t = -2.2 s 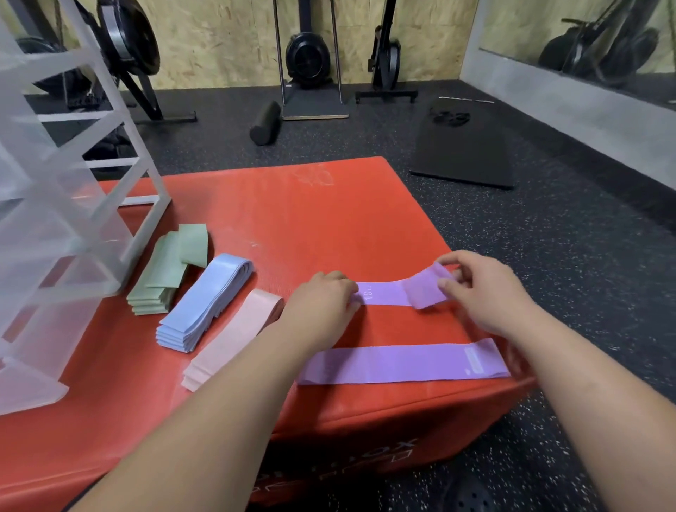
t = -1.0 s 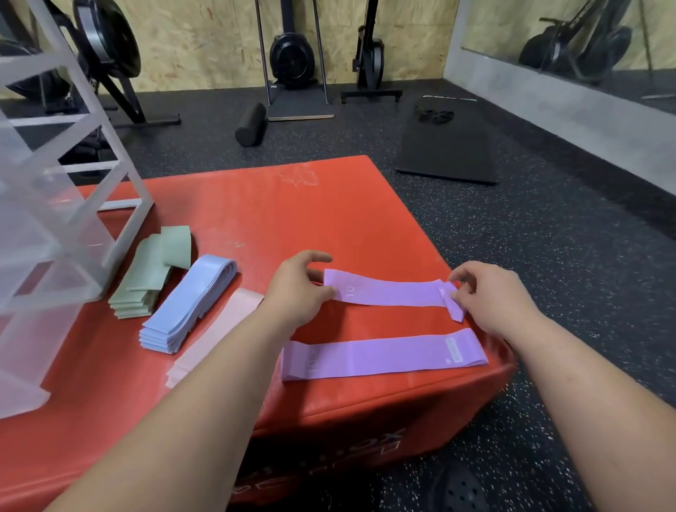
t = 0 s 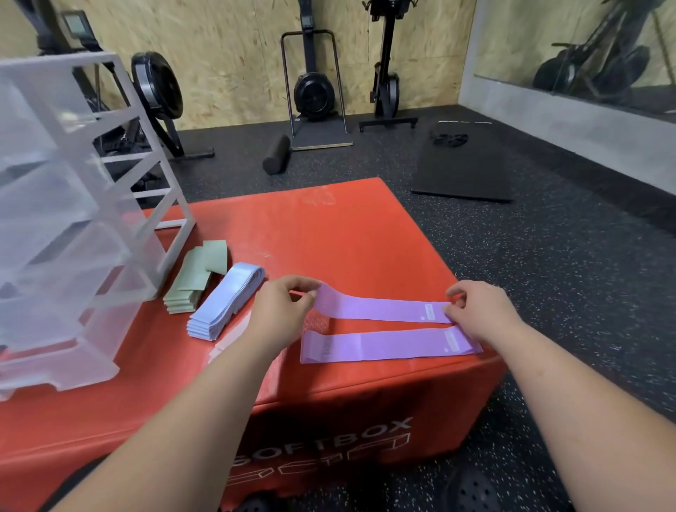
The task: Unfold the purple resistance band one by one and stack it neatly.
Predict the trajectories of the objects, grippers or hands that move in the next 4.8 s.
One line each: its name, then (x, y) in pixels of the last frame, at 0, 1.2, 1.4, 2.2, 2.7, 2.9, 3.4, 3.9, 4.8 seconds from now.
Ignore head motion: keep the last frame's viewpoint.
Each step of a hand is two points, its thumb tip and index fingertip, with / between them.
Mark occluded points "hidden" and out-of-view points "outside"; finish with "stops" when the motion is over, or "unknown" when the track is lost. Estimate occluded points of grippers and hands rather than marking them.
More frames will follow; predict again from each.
single purple resistance band: (382, 309) (388, 343) (388, 344) (390, 344) (395, 344) (400, 344) (398, 343) hidden hidden
stack of purple resistance bands: (387, 345) (387, 345) (387, 345) (391, 345) (396, 343) (400, 344) (399, 343) (368, 346) (339, 345)
left hand: (308, 293)/(321, 288) (297, 336)/(309, 330) (296, 341)/(307, 334) (325, 367)/(326, 339) (340, 362)/(338, 339) (343, 358)/(350, 350) (343, 356)/(349, 348) (373, 291)/(374, 308) (296, 337)/(294, 322)
right hand: (447, 309)/(445, 298) (471, 331)/(471, 316) (468, 335)/(468, 320) (461, 358)/(447, 335) (465, 331)/(463, 313) (468, 342)/(474, 330) (464, 330)/(468, 328) (368, 321)/(376, 302) (373, 360)/(371, 338)

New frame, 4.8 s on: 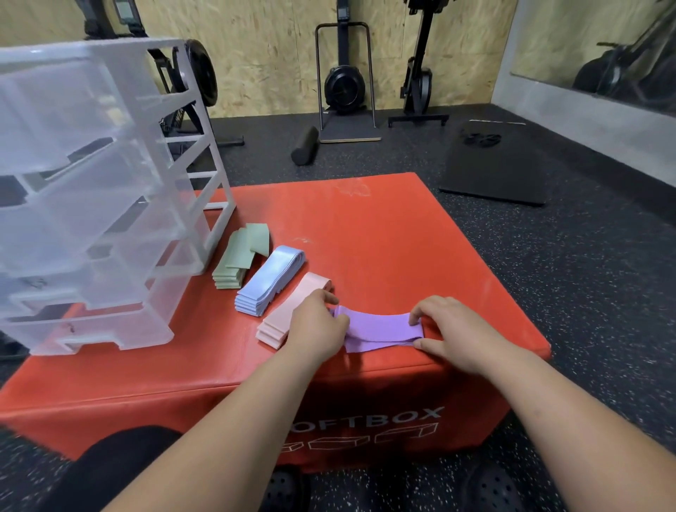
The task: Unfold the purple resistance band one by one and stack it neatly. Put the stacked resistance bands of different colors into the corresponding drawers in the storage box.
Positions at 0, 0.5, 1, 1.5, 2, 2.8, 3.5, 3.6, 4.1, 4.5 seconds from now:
stack of purple resistance bands: (380, 329) (381, 332) (387, 332) (389, 331) (386, 331) (336, 345) hidden hidden hidden hidden
stack of green resistance bands: (240, 254) (240, 254) (240, 254) (240, 254) (240, 254) (240, 254) (238, 239) (238, 239) (229, 237) (228, 240)
left hand: (340, 318)/(338, 304) (355, 333)/(350, 309) (365, 352)/(360, 307) (363, 346)/(371, 305) (357, 345)/(362, 312) (238, 336)/(231, 295) (242, 264)/(237, 262) (240, 260)/(236, 262) (221, 253)/(219, 250) (223, 257)/(219, 228)
right hand: (413, 346)/(413, 325) (413, 346)/(413, 326) (415, 348)/(400, 310) (413, 347)/(399, 318) (403, 351)/(391, 315) (281, 312)/(285, 284) (256, 248)/(254, 243) (254, 243)/(255, 241) (238, 262)/(232, 260) (241, 246)/(230, 240)

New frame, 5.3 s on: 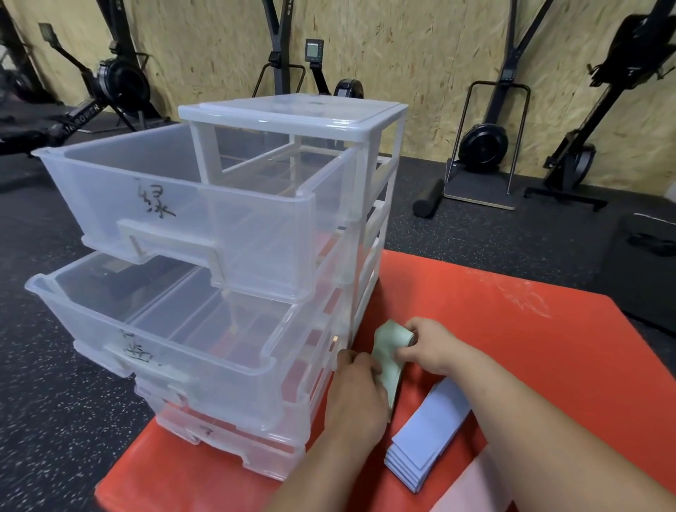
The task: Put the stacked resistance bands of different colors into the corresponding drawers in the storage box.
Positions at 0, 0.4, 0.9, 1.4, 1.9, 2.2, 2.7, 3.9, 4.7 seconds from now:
stack of green resistance bands: (389, 357) (407, 323) (487, 359) (349, 209) (270, 133) (218, 150) (256, 210) (266, 186) (266, 186)
stack of blue resistance bands: (429, 432) (429, 432) (429, 432) (429, 432) (429, 432) (429, 432) (429, 432) (429, 432) (437, 417)
clear plastic drawer marked 绿 (green): (195, 201) (195, 201) (195, 201) (195, 201) (225, 193) (236, 196) (241, 200) (253, 175) (252, 177)
left hand: (374, 381)/(378, 373) (411, 349)/(409, 307) (504, 365)/(507, 314) (196, 176)/(209, 166) (179, 224)/(75, 179) (182, 224)/(93, 182) (189, 223)/(97, 180) (455, 297)/(412, 213) (424, 447)/(414, 413)
right hand: (396, 359)/(404, 344) (422, 344)/(417, 310) (519, 318)/(470, 299) (332, 152)/(300, 176) (224, 86)/(260, 107) (163, 126)/(198, 141) (226, 183)/(236, 194) (526, 329)/(510, 314) (447, 403)/(457, 392)

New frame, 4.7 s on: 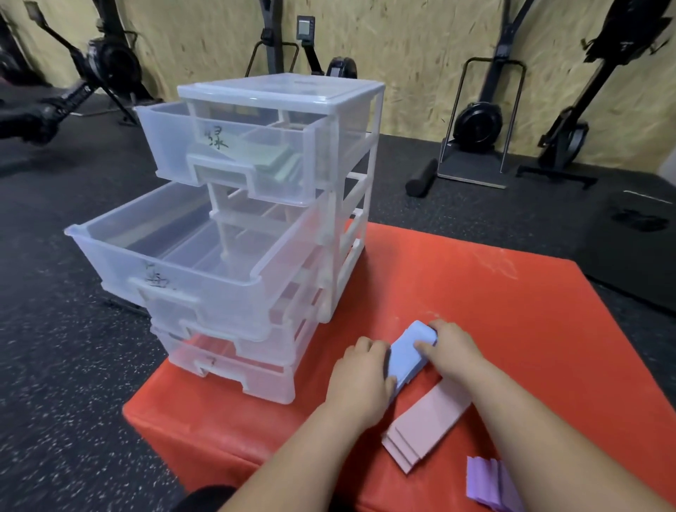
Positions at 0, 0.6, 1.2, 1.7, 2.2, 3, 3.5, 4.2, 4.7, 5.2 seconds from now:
stack of blue resistance bands: (407, 356) (398, 356) (379, 313) (255, 212) (210, 246) (254, 226) stops
stack of pink resistance bands: (427, 423) (427, 423) (427, 423) (427, 423) (427, 423) (427, 423) (427, 423) (439, 420) (424, 411) (289, 343)
clear plastic drawer marked 蓝 (blue): (195, 255) (195, 255) (195, 255) (189, 263) (197, 257) (236, 226) (244, 218) stops
left hand: (393, 376)/(387, 351) (388, 354)/(372, 312) (383, 281)/(361, 223) (134, 214)/(90, 200) (185, 295)/(115, 263) (245, 236)/(184, 218) (372, 386)/(368, 363) (427, 413)/(421, 384) (422, 399)/(418, 392) (258, 327)/(261, 314)
right hand: (416, 345)/(427, 338) (411, 345)/(402, 322) (401, 271)/(380, 255) (234, 179)/(226, 194) (191, 236)/(204, 243) (301, 198)/(283, 192) (447, 378)/(435, 362) (455, 413)/(458, 394) (442, 394)/(441, 358) (299, 330)/(286, 316)

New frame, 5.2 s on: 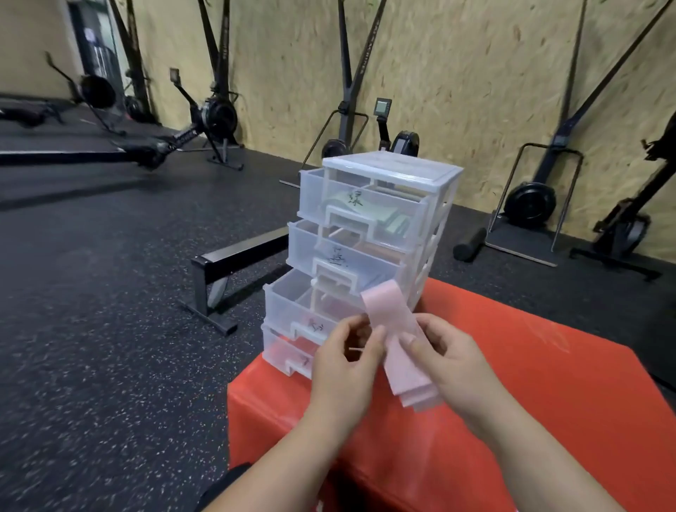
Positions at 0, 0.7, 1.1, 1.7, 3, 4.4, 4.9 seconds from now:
stack of purple resistance bands: hidden hidden hidden hidden outside (418, 391) (319, 337)
stack of pink resistance bands: (400, 344) (344, 292) (319, 315) (349, 300) stops
clear plastic drawer marked 粉 (pink): (317, 315) (325, 315) (325, 319) (333, 307) (345, 294) stops
left hand: (380, 329)/(376, 322) (340, 339)/(284, 309) (342, 341)/(285, 306) (352, 323)/(296, 295) outside/(565, 504) (404, 373)/(403, 370) (305, 366)/(273, 351)
right hand: (404, 338)/(396, 327) (343, 290)/(339, 282) (331, 316)/(332, 308) (387, 304)/(377, 288) outside (423, 390)/(418, 373) (322, 332)/(311, 328)

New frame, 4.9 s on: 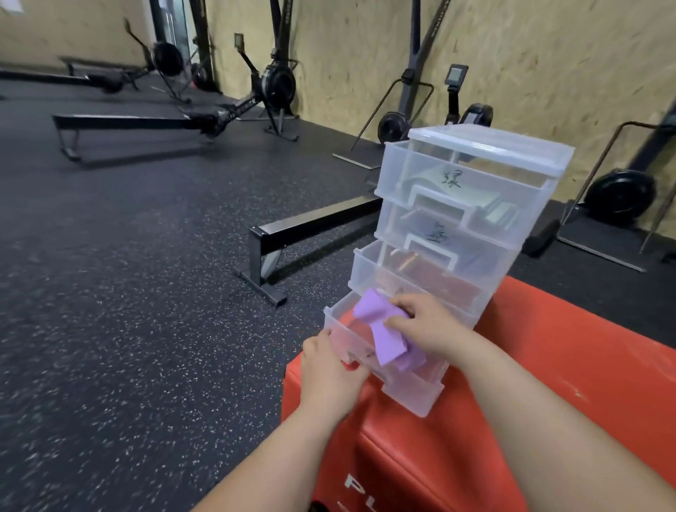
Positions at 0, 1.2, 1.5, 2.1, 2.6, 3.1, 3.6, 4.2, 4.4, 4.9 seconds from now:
stack of purple resistance bands: (388, 330) (387, 354) (410, 332) stops
clear plastic drawer marked 绿 (green): (459, 189) (459, 189) (459, 189) (459, 189) (459, 189) (459, 184) (475, 178) stops
clear plastic drawer with a small mark: (382, 354) (385, 344) (396, 334) (404, 328) stops
left hand: (372, 360)/(337, 338) (401, 369)/(344, 324) (414, 355)/(365, 315) (440, 391)/(396, 335) (436, 247)/(388, 195) (424, 180)/(404, 159) (436, 173)/(417, 161) (409, 225)/(398, 195) (411, 222)/(402, 200) (398, 253)/(383, 215)
right hand: (394, 326)/(382, 320) (414, 345)/(398, 342) (450, 350)/(445, 337) (502, 440)/(505, 411) (517, 280)/(565, 248) (496, 212)/(548, 187) (512, 201)/(548, 193) (476, 268)/(517, 245) (482, 263)/(510, 250) (468, 289)/(518, 264)

